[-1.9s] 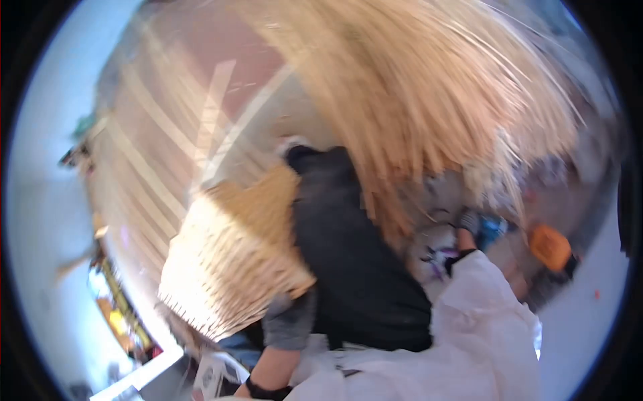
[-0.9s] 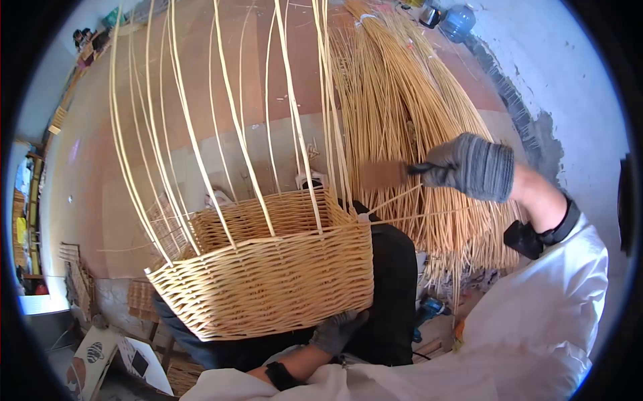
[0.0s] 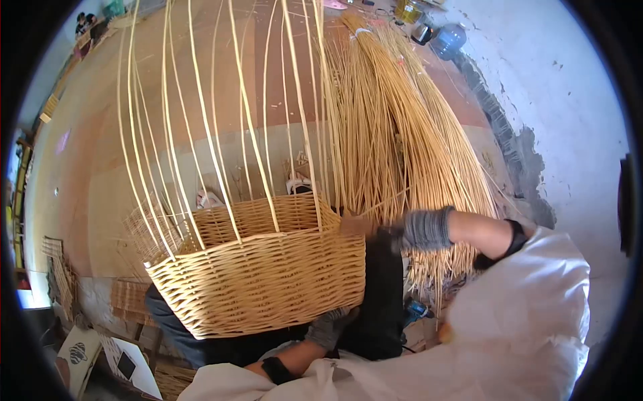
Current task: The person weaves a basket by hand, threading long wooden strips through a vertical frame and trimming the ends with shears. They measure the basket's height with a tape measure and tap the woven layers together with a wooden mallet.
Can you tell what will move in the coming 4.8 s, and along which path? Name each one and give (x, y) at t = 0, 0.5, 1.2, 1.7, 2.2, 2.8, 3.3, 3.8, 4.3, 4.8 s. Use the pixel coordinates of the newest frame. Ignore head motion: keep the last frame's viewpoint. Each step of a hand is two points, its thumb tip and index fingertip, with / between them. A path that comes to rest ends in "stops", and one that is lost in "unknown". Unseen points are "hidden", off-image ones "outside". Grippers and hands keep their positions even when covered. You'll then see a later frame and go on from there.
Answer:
woven wicker basket with upright stakes: (261, 269) (259, 268) (276, 280) (286, 308) (287, 297) (261, 302) (295, 288) (329, 273) (302, 288) (267, 292)
wooden mallet: (364, 228) (443, 77) hidden hidden hidden hidden hidden hidden hidden hidden
left hand: (353, 309)/(352, 297) (347, 308)/(346, 297) (331, 236)/(324, 213) (348, 290)/(341, 255) (380, 267)/(369, 245) (320, 301)/(296, 277) (276, 259)/(265, 251) (325, 318)/(310, 286) (324, 326)/(317, 305) (214, 262)/(213, 253)
right hand: (429, 138)/(419, 120) (483, 127)/(472, 125) (385, 299)/(383, 292) (403, 278)/(406, 272) (388, 236)/(387, 219) (385, 250)/(385, 237) (428, 271)/(426, 268) (372, 306)/(375, 305) (373, 317)/(380, 314) (410, 324)/(405, 313)

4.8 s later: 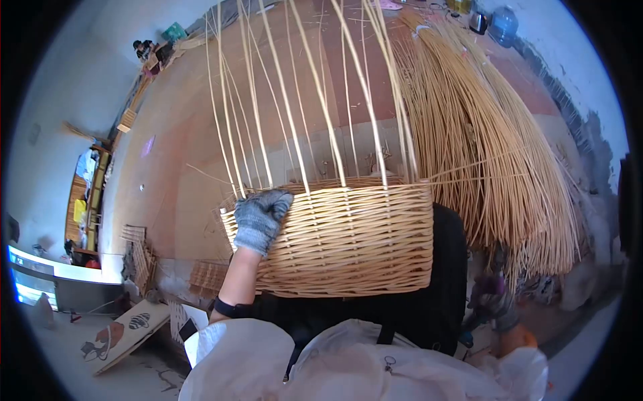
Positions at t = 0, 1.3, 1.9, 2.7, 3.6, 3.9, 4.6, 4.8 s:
woven wicker basket with upright stakes: (332, 238) (335, 231) (354, 237) (325, 232) (350, 227) (328, 231) (297, 227) (295, 229)
left hand: (286, 201)/(286, 195) (427, 209)/(418, 183) (289, 227)/(274, 208) (364, 217)/(359, 220) (302, 266)/(275, 248) (284, 342)/(282, 339) (299, 334)/(301, 334) (290, 337)/(295, 333)
right hand: (473, 300)/(470, 289) (457, 280)/(461, 277) (406, 240)/(422, 225) (374, 242)/(383, 207) (407, 196)/(412, 178) (381, 215)/(379, 195) (352, 229)/(352, 212) (349, 231)/(348, 214)

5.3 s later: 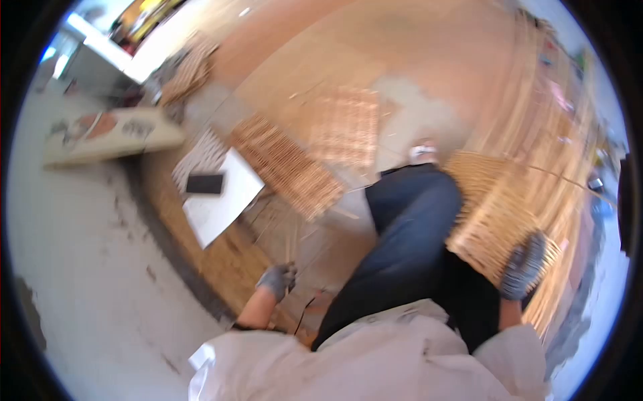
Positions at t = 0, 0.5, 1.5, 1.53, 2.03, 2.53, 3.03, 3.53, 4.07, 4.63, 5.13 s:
woven wicker basket with upright stakes: (497, 216) (511, 247) (501, 235) (501, 236) (508, 243) (508, 243) (511, 240) (513, 238) (491, 236) (476, 235) (474, 238)
long thin wicker strip: hidden hidden hidden hidden hidden (574, 307) (549, 237) (545, 232) (536, 195) hidden hidden
left hand: (286, 264)/(290, 263) (447, 266)/(447, 265) (283, 278)/(286, 279) (281, 279)/(284, 279) unknown
right hand: (522, 247)/(532, 235) (530, 311)/(530, 305) (524, 315)/(526, 313) (524, 315)/(525, 314) (536, 318)/(534, 315) (549, 321)/(553, 312) (542, 307)/(540, 301) (555, 278)/(564, 260) (552, 251)/(553, 238) (546, 245)/(545, 240) (542, 245)/(544, 240)

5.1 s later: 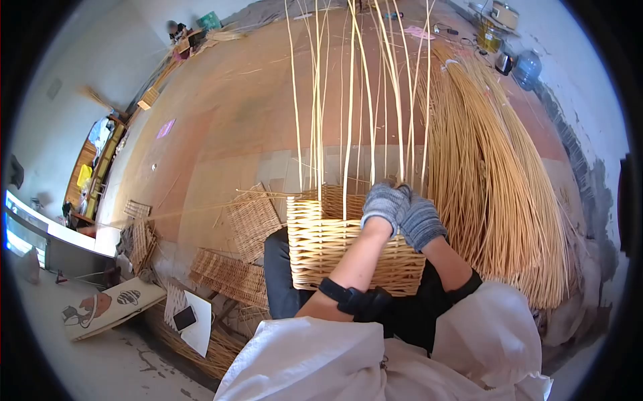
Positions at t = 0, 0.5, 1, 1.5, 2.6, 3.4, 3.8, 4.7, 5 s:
woven wicker basket with upright stakes: (352, 246) (352, 242) (352, 243) (351, 240) (352, 239) (349, 240) (351, 235) (359, 234) (344, 236)
long thin wicker strip: hidden hidden (444, 124) (515, 184) (551, 209) hidden hidden (513, 190) (531, 202)
left hand: (400, 187)/(396, 186) (405, 182)/(397, 184) (403, 201)/(405, 190) (408, 203)/(404, 190) (439, 218)/(439, 211) (402, 171)/(394, 180) (403, 179)/(396, 183) (409, 188)/(400, 178) (415, 209)/(403, 188)
right hand: (396, 208)/(402, 199) (403, 203)/(411, 191) (456, 159)/(465, 151) (452, 205)/(443, 193) (395, 192)/(405, 191) (392, 197)/(398, 192) (423, 170)/(428, 168) (464, 197)/(461, 196) (456, 214)/(463, 198)

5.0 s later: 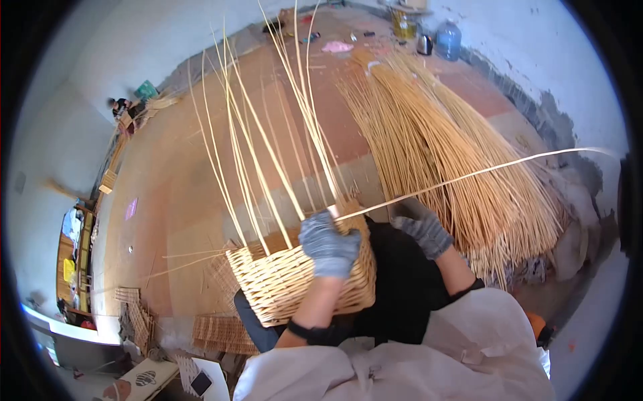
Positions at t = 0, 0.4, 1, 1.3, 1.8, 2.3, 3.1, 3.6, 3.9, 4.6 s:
woven wicker basket with upright stakes: (303, 271) (332, 265) (315, 269) (303, 279) (321, 264) (310, 261) (321, 258) (294, 264) (297, 261) (302, 256)
long thin wicker strip: (467, 175) (160, 329) (293, 218) (256, 230) hidden hidden hidden (330, 187) (293, 198) (302, 183)
long thin wicker strip: hidden hidden hidden hidden hidden hidden (201, 276) (321, 213) (305, 196) (315, 204)
left hand: (350, 229)/(331, 214) (258, 265)/(253, 252) (244, 259)/(249, 251) (249, 249)/(254, 247) (257, 346)/(261, 345) (262, 295)/(260, 295) (220, 281)/(211, 281) (230, 257)/(235, 248) (234, 254)/(242, 245) (239, 257)/(234, 242)
right hand: (394, 218)/(398, 200) (408, 233)/(423, 215) (254, 251)/(252, 245) (231, 189)/(223, 176) (338, 233)/(341, 227) (323, 252)/(334, 249) (342, 251)/(348, 253) (327, 207)/(323, 212) (306, 186)/(303, 193) (300, 215)/(297, 224)

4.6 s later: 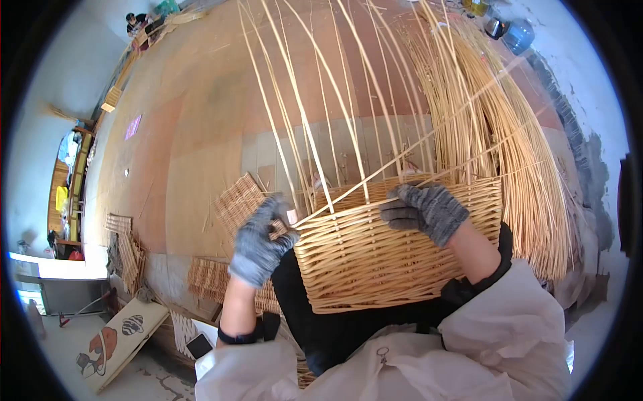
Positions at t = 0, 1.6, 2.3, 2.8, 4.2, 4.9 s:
woven wicker basket with upright stakes: (397, 246) (403, 245) (419, 240) (424, 246) (402, 256) (415, 208)
long thin wicker strip: (417, 143) (419, 128) (522, 154) hidden hidden hidden
long thin wicker strip: (432, 180) (499, 121) (523, 158) (511, 151) hidden hidden
left hand: (295, 227)/(288, 202) (416, 191)/(408, 180) (465, 191)/(464, 165) (389, 217)/(352, 166) (371, 208)/(355, 189) (282, 367)/(278, 361)
right hand: (404, 187)/(391, 195) (408, 94)/(401, 63) (501, 159)/(497, 154) (515, 206)/(500, 212) (414, 201)/(421, 199) (456, 160)/(459, 144)

